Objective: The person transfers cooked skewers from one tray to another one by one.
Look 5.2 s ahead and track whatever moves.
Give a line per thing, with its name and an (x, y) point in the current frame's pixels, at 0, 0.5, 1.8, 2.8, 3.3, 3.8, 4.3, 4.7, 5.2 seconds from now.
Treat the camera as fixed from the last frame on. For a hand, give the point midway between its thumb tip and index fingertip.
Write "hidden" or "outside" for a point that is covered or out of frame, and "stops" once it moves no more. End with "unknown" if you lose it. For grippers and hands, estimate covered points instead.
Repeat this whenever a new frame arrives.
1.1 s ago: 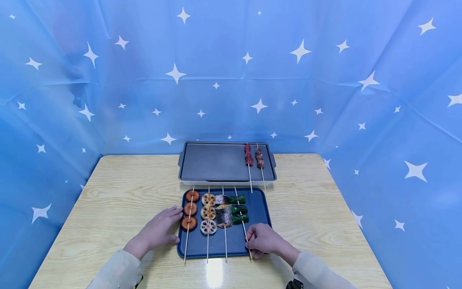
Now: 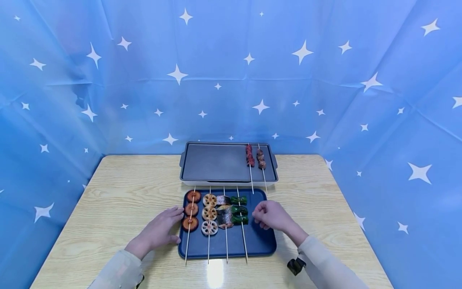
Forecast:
red meat skewer: (250, 157) (250, 157) (250, 158) (250, 157) (248, 157) (245, 164) (244, 175) (245, 182) (249, 192)
right hand: (260, 216) (263, 192) (257, 188) (261, 189) (259, 193) (258, 203) (261, 218) (262, 226) (267, 239)

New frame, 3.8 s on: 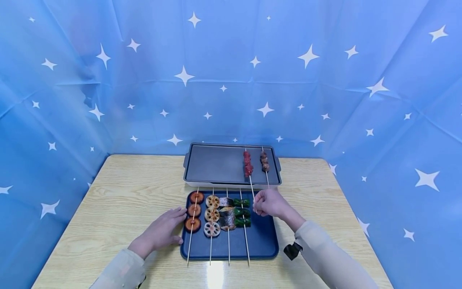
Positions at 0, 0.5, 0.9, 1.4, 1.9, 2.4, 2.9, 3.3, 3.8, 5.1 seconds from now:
red meat skewer: (248, 166) (248, 177) (248, 184) (252, 194) (255, 203) (256, 208) stops
right hand: (261, 206) (263, 220) (264, 229) (270, 242) (272, 254) (273, 258) (269, 255) (269, 253) (270, 243) (275, 194)

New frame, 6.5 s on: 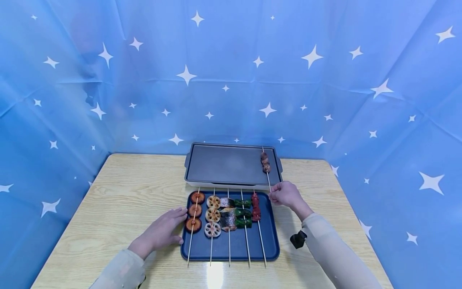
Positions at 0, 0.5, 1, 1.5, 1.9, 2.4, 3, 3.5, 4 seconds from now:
brown meat skewer: (266, 163) (265, 163) (267, 166) (266, 174) (264, 186) (266, 199) (269, 211) (268, 211) (266, 211)
right hand: (276, 196) (278, 198) (280, 204) (282, 218) (282, 232) (291, 246) (301, 257) (292, 258) (282, 254)

